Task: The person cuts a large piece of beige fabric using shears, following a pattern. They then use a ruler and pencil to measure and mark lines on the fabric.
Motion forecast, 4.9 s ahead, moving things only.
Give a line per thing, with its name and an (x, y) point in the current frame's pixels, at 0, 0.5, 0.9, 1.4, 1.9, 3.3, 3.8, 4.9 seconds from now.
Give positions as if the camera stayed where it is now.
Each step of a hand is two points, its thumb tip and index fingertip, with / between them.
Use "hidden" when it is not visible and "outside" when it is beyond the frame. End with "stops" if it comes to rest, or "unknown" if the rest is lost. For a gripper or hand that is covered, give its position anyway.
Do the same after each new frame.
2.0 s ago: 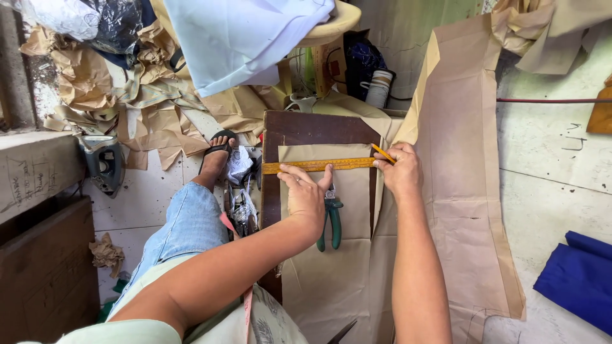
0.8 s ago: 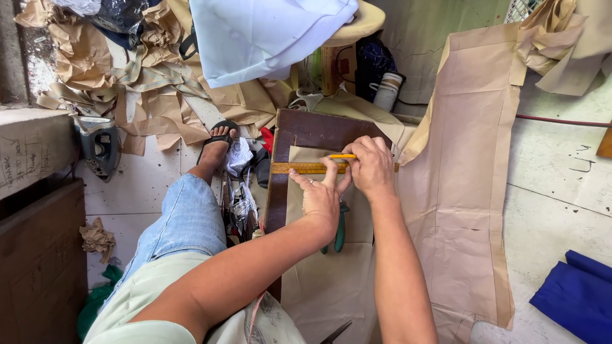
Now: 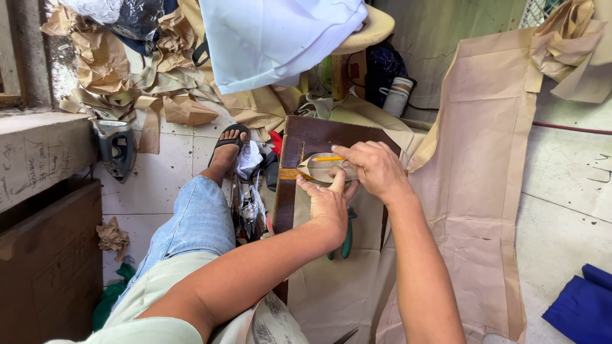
yellow wooden ruler: (342, 175) (341, 175) (343, 176) (342, 175) (342, 175) (286, 325) outside outside
yellow pencil: (331, 159) (315, 162) (317, 162) (316, 162) (385, 162) outside outside outside
long beige fabric piece: (335, 268) (333, 268) (335, 267) (334, 269) (334, 266) outside stops
left hand: (323, 207)/(349, 183) (327, 205)/(346, 184) (325, 208)/(347, 185) (323, 210)/(346, 184) (321, 202)/(346, 184) outside/(281, 326) outside outside
right hand: (344, 163)/(337, 153) (339, 157)/(327, 157) (339, 158)/(330, 157) (337, 158)/(331, 158) (407, 160)/(399, 163) outside outside outside

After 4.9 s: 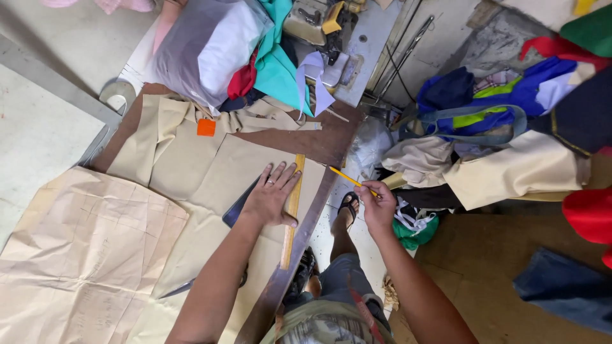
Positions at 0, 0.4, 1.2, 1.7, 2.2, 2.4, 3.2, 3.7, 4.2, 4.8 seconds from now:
yellow pencil: (352, 181) (348, 179) (341, 188) (335, 191) (330, 186) (328, 186) (325, 191) (321, 192) (317, 238) (296, 244)
black smartphone: (243, 204) (243, 204) (243, 204) (243, 204) (243, 204) (243, 204) (243, 204) (243, 204) (243, 204) (261, 196)
left hand: (299, 226)/(299, 174) (297, 227)/(304, 172) (299, 228)/(303, 170) (298, 227)/(302, 170) (298, 227)/(302, 170) (298, 227)/(302, 170) (299, 227)/(302, 170) (297, 229)/(300, 170) (295, 230)/(301, 168) (268, 213)/(241, 181)
right hand: (362, 187)/(363, 184) (359, 184)/(360, 180) (354, 193)/(352, 188) (342, 203)/(342, 193) (334, 194)/(333, 182) (331, 193)/(330, 182) (324, 197)/(323, 185) (320, 197)/(318, 186) (325, 255)/(321, 244) (292, 251)/(313, 238)

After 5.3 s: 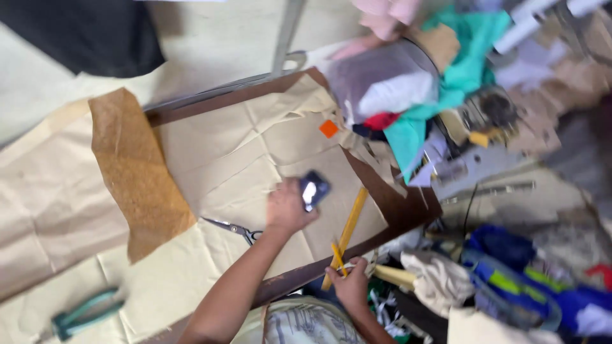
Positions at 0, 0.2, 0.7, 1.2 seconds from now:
yellow wooden ruler: (346, 236) (350, 223) (303, 218) (309, 211)
yellow pencil: (339, 260) (354, 257) (361, 207) (361, 195)
black smartphone: (310, 192) (238, 182) (235, 190) (235, 190)
left hand: (314, 209)/(298, 183) (257, 188)/(223, 186) (308, 212)/(285, 182) (312, 201)/(288, 171)
right hand: (328, 269)/(350, 264) (346, 261)/(354, 251) (358, 212)/(364, 206) (365, 201)/(368, 202)

